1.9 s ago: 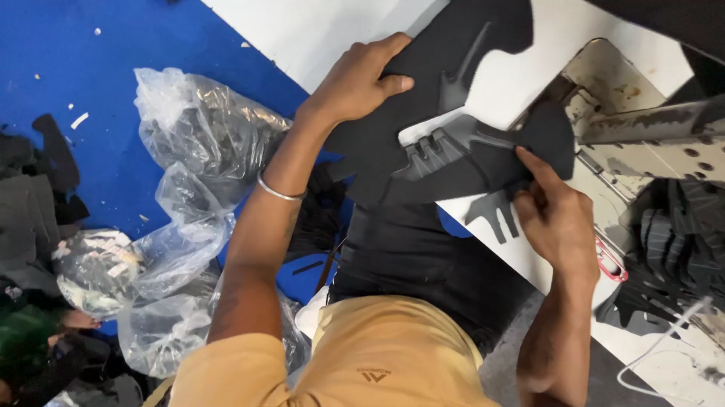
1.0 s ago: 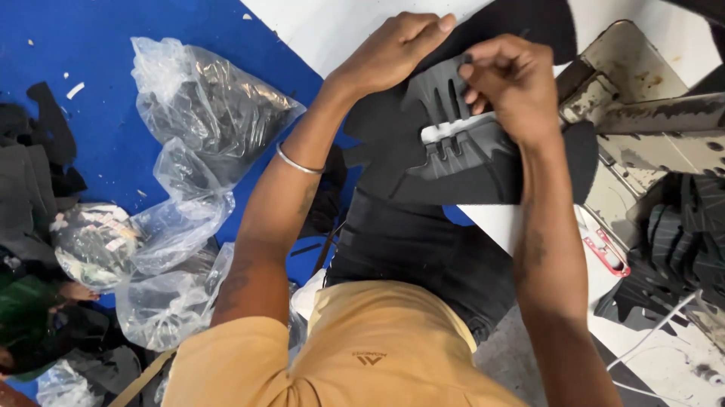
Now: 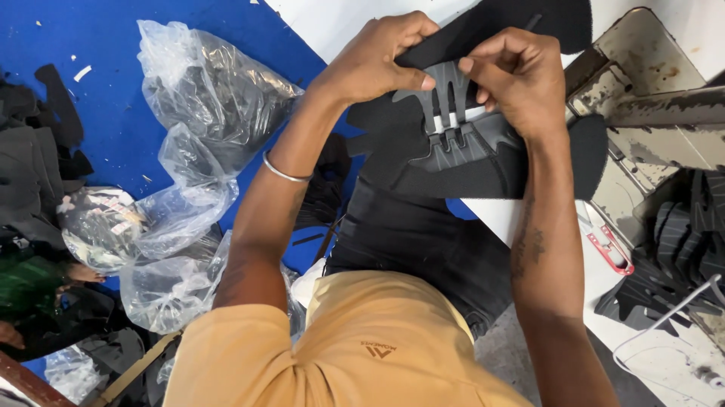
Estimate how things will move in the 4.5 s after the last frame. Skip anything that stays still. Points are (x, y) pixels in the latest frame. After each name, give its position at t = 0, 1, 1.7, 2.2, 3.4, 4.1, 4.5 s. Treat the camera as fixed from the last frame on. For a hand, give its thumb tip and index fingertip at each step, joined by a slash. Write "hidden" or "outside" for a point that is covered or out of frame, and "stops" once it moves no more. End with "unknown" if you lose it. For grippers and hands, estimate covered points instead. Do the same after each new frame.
black fabric shoe upper: (464, 113) (468, 112) (463, 110) (465, 111) (467, 112) (481, 121) (483, 116)
grey three-pronged overlay piece: (439, 88) (440, 92) (440, 89) (443, 92) (451, 94) (458, 90) (460, 87)
left hand: (432, 84)/(438, 37) (427, 72)/(418, 45) (420, 87)/(418, 56) (421, 89)/(437, 62) (427, 94)/(433, 82) (433, 91)/(438, 79) (435, 89)/(440, 77)
right hand: (467, 60)/(469, 60) (468, 67)/(465, 62) (467, 64)/(465, 61) (467, 66)/(468, 64) (553, 126)/(565, 114) (512, 172)/(528, 153) (511, 169)/(530, 151)

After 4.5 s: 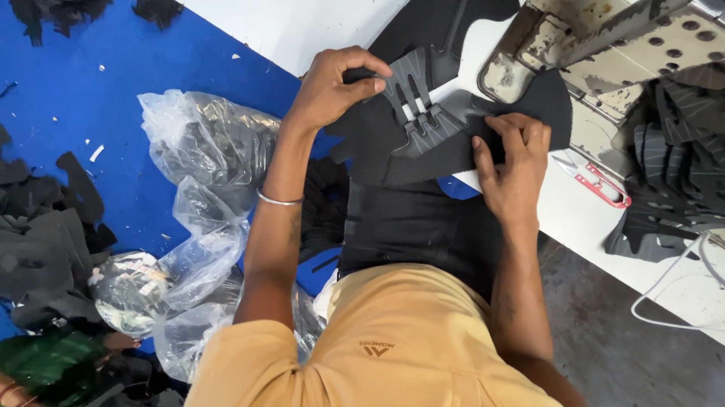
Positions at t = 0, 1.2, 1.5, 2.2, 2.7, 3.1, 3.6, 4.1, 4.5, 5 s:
black fabric shoe upper: (436, 99) (514, 147) (605, 185) (585, 169) (578, 166) (578, 167) (566, 167) (564, 158) stops
grey three-pronged overlay piece: (409, 78) (466, 198) (531, 223) (544, 195) (540, 188) (537, 192) (530, 189) (526, 180) (515, 185) (527, 184)
left hand: (385, 86)/(387, 74) (430, 165)/(435, 149) (495, 206)/(509, 194) (526, 183)/(537, 173) (523, 177)/(540, 159) (522, 174)/(541, 160) (514, 172)/(526, 160) (517, 164)/(531, 145) (505, 144)/(527, 109) (504, 175)/(541, 115)
right hand: (477, 142)/(489, 121) (514, 202)/(518, 185) (599, 273)/(577, 277) (557, 206)/(579, 189) (553, 200)/(572, 182) (545, 203)/(565, 182) (545, 201)/(556, 184) (537, 190)/(548, 177) (536, 193)/(555, 174) (541, 192)/(559, 174)

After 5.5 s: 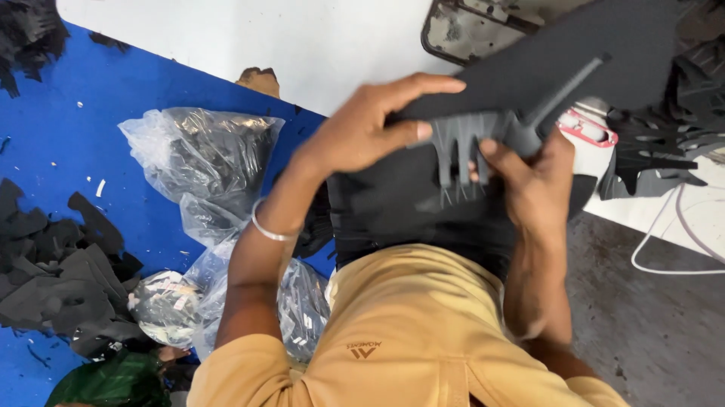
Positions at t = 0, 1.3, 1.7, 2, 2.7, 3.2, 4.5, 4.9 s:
black fabric shoe upper: (504, 113) (489, 123) (492, 125) (489, 126) (490, 126) (494, 131) (489, 117) (496, 114)
grey three-pronged overlay piece: (462, 137) (455, 155) (459, 159) (458, 160) (459, 163) (455, 169) (448, 152) (454, 157)
left hand: (432, 133)/(451, 88) (435, 148)/(444, 129) (435, 158)/(449, 141) (435, 159)/(449, 141) (433, 164)/(451, 147) (432, 165)/(446, 151) (448, 140)/(453, 136) (461, 145)/(466, 135)
right hand: (485, 141)/(498, 120) (476, 158)/(484, 138) (518, 147)/(494, 138) (520, 143)/(492, 137) (521, 147)/(493, 144) (522, 150)/(492, 143) (472, 142)/(476, 134) (476, 149)/(482, 142)

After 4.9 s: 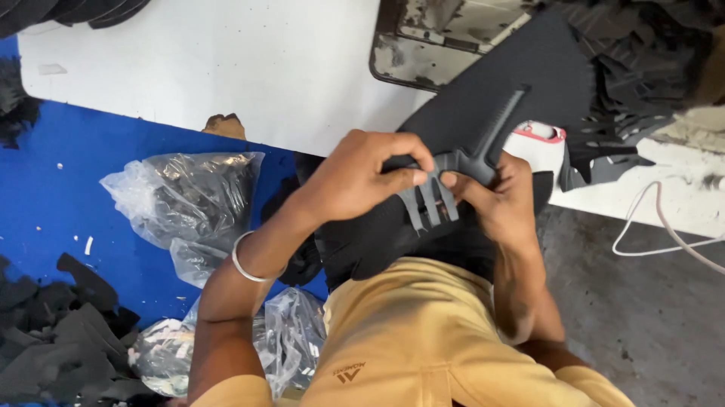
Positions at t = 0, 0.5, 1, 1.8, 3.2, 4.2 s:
black fabric shoe upper: (459, 145) (462, 140) (479, 133) (478, 82) (472, 48) (464, 33)
grey three-pronged overlay piece: (426, 190) (427, 189) (437, 172) (434, 120) (451, 58) (452, 37)
left hand: (428, 179)/(432, 168) (423, 176)/(440, 159) (431, 161)/(456, 145) (438, 107)/(456, 92) (453, 39)/(475, 23) (459, 21)/outside
right hand: (446, 178)/(451, 171) (458, 181)/(458, 168) (477, 178)/(480, 168) (474, 116)/(500, 78) (491, 55)/(525, 31) (495, 29)/outside

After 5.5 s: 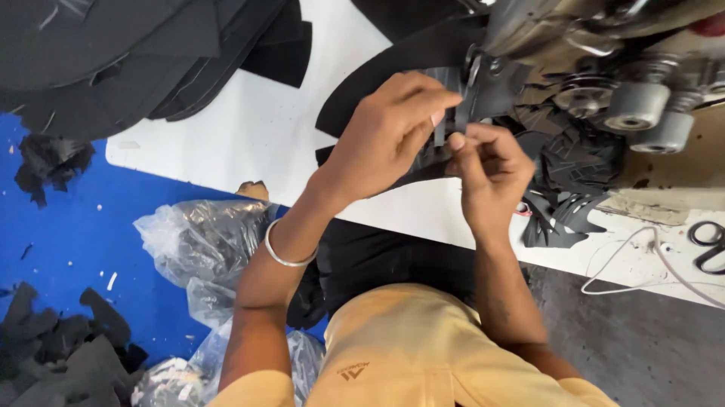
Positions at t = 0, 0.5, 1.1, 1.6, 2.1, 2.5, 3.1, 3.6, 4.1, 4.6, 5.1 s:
black fabric shoe upper: (436, 96) (426, 95) (421, 99) (419, 97) (415, 97) (411, 97) (414, 100) (418, 92) (417, 88) (422, 91) (424, 85)
grey three-pronged overlay piece: (444, 90) (426, 89) (431, 93) (436, 84) (433, 83) (431, 85) (431, 89) (434, 80) (431, 76) (455, 72) (430, 75)
left hand: (439, 115)/(457, 95) (430, 120)/(443, 100) (428, 151)/(414, 112) (447, 130)/(420, 81) (450, 128)/(435, 90) (452, 128)/(458, 100) (440, 153)/(434, 115) (451, 116)/(458, 94) (450, 108)/(460, 97) (462, 94)/(464, 84) (447, 104)/(465, 90)
right hand: (456, 138)/(459, 132) (458, 133)/(456, 123) (490, 96)/(510, 67) (487, 91)/(488, 60) (486, 91)/(496, 54) (487, 92)/(495, 53) (485, 91)/(497, 56) (490, 90)/(499, 50) (491, 88)/(498, 50) (492, 87)/(495, 60) (494, 89)/(499, 59)

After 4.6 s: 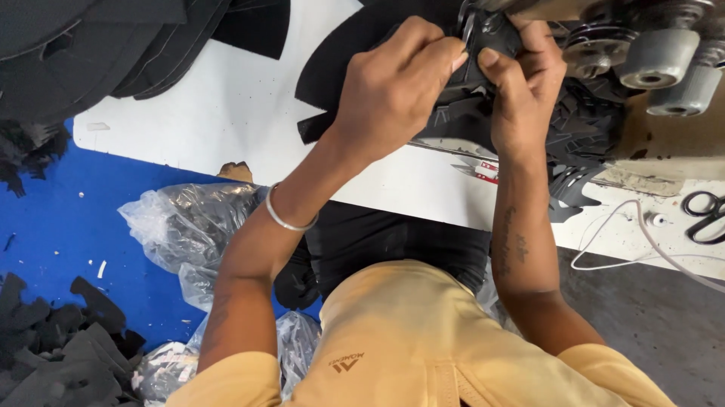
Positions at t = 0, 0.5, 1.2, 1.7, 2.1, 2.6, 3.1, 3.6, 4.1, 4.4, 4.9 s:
black fabric shoe upper: (413, 62) (416, 57) (417, 56) (415, 56) (420, 63) (427, 76) (428, 79) (431, 80) (431, 80) (427, 78) (425, 72)
grey three-pronged overlay piece: (449, 40) (422, 44) (423, 47) (427, 41) (435, 45) (437, 46) (437, 50) (441, 46) (442, 55) (437, 63) (436, 61)
left hand: (457, 63)/(459, 52) (441, 76)/(460, 59) (443, 73)/(454, 63) (441, 91)/(460, 64) (441, 124)/(459, 60) unknown
right hand: (490, 55)/(493, 25) (492, 57)/(497, 23) (488, 57)/(500, 29) (496, 58)/(529, 30) (472, 74)/(485, 51) (469, 76)/(484, 43) (469, 77)/(486, 45) (475, 75)/(488, 43) (472, 75)/(499, 40) (473, 72)/(500, 36) (472, 60)/(499, 27)

